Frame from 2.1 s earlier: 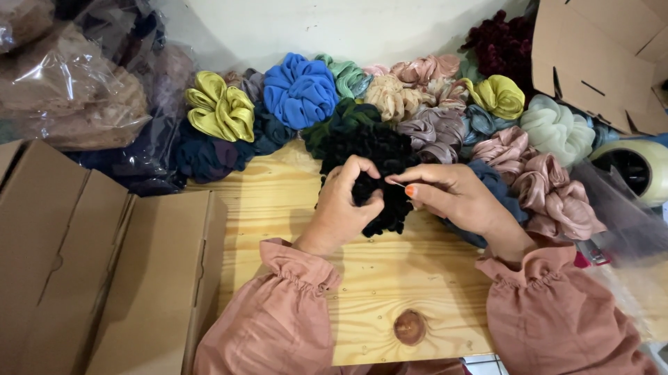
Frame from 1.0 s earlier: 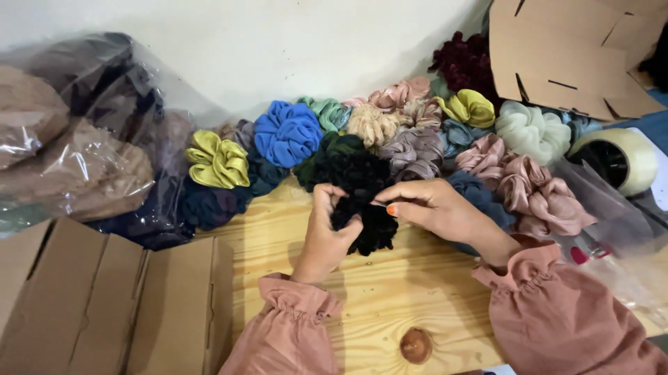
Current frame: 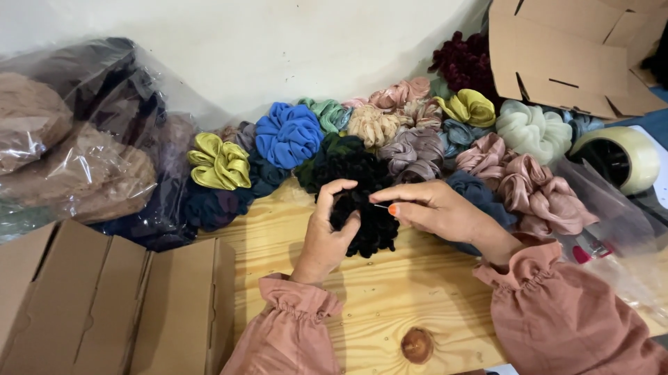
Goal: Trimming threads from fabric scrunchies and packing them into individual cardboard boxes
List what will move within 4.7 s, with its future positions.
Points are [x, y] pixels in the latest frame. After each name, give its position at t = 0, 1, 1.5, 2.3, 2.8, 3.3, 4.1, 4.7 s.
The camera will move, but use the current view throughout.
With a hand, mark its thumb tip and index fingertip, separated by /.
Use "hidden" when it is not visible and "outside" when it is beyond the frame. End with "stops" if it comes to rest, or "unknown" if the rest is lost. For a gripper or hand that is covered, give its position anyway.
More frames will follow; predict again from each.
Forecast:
left hand: [354, 213]/[350, 183] [368, 215]/[359, 204] [362, 220]/[357, 206] [352, 218]/[348, 206] [352, 212]/[345, 193] [356, 209]/[345, 198] [359, 211]/[350, 196] [361, 214]/[351, 198]

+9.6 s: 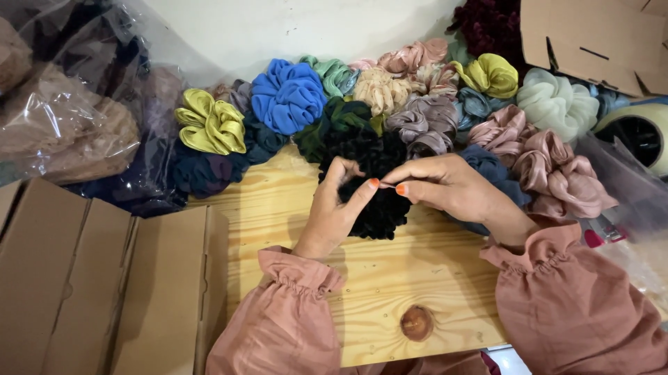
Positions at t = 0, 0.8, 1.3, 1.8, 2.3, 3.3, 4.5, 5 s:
left hand: [371, 180]/[359, 175] [376, 184]/[359, 171] [375, 188]/[360, 174] [377, 187]/[361, 174] stops

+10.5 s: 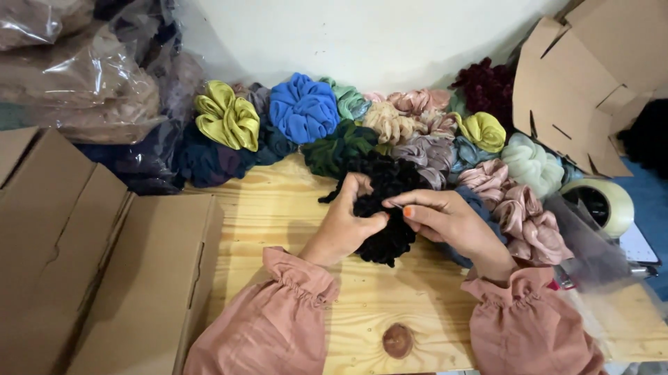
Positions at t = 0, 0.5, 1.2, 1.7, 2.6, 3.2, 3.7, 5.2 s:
left hand: [385, 215]/[371, 188] [378, 209]/[367, 183] [371, 207]/[361, 182] [376, 200]/[362, 180] [374, 203]/[363, 177] [376, 198]/[370, 178] [373, 202]/[371, 179] [381, 189]/[374, 180]

